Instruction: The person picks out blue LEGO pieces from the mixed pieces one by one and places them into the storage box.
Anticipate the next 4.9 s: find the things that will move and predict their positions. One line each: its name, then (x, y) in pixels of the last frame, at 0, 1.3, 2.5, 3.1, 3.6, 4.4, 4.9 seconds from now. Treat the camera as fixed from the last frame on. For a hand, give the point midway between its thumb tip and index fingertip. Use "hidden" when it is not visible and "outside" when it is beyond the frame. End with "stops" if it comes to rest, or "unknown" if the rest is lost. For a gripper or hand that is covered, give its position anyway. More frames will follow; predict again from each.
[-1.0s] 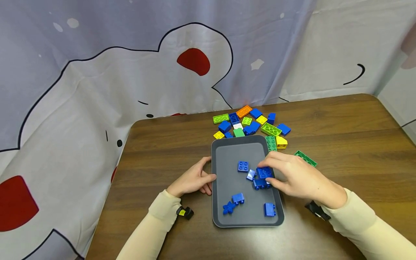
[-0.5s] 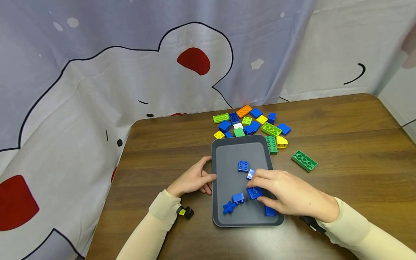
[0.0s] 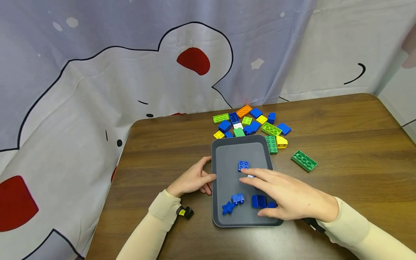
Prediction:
blue brick: (284, 129) (284, 129) (293, 131) (297, 139) (276, 155) (247, 189) (245, 191)
right hand: (246, 195) (277, 131) (285, 132) (287, 140) (267, 157) (239, 190) (241, 184)

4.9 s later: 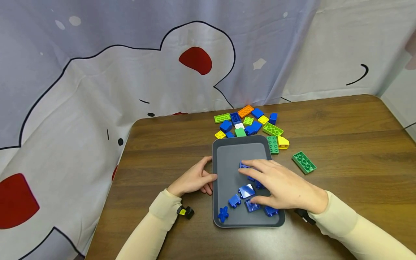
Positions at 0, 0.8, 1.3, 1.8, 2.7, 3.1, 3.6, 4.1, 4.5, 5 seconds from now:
small blue brick: (273, 118) (273, 118) (272, 121) (285, 126) (300, 141) (283, 152) (263, 183) (272, 201) stops
right hand: (242, 184) (258, 139) (266, 123) (279, 127) (291, 141) (274, 152) (257, 182) (254, 192) (256, 179) (265, 167)

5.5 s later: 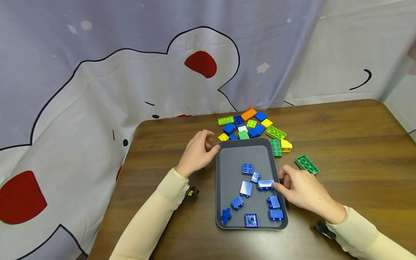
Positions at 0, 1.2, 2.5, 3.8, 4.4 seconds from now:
large blue brick: (229, 129) (231, 130) (225, 150) (236, 185) (236, 185)
left hand: (214, 141) (231, 130) (226, 149) (237, 152) (233, 134)
right hand: (273, 182) (280, 189) (280, 186) (283, 192) (283, 192)

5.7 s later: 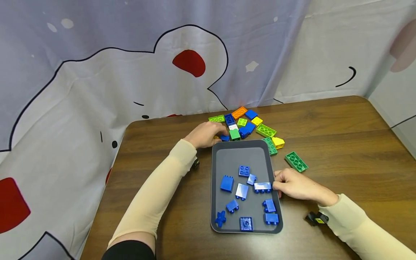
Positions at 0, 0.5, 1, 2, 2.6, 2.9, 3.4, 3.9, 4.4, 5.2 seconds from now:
flat blue brick: (224, 138) (219, 133) (218, 145) hidden (221, 174) stops
small blue brick: (244, 131) (244, 131) (244, 131) (244, 131) (244, 131) (244, 131) (246, 132) (244, 133) (238, 135) (229, 137)
left hand: (223, 139) (216, 134) (215, 145) (233, 156) (242, 140) (245, 136) (247, 133) (243, 135) (239, 135) (229, 138)

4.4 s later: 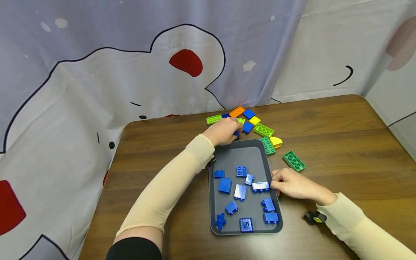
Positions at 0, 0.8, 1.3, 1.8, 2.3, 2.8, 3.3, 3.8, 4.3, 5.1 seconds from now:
small blue brick: (236, 134) (227, 137) (222, 151) (224, 164) (231, 172) stops
left hand: (237, 135) (227, 138) (222, 152) (224, 164) (229, 157) (224, 140) (221, 127) (223, 120) stops

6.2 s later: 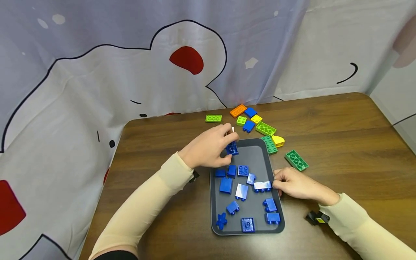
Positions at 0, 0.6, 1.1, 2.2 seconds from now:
dark blue rectangular brick: (232, 148) (239, 183) (252, 204) (252, 204)
left hand: (231, 147) (240, 181) (247, 196) (247, 136)

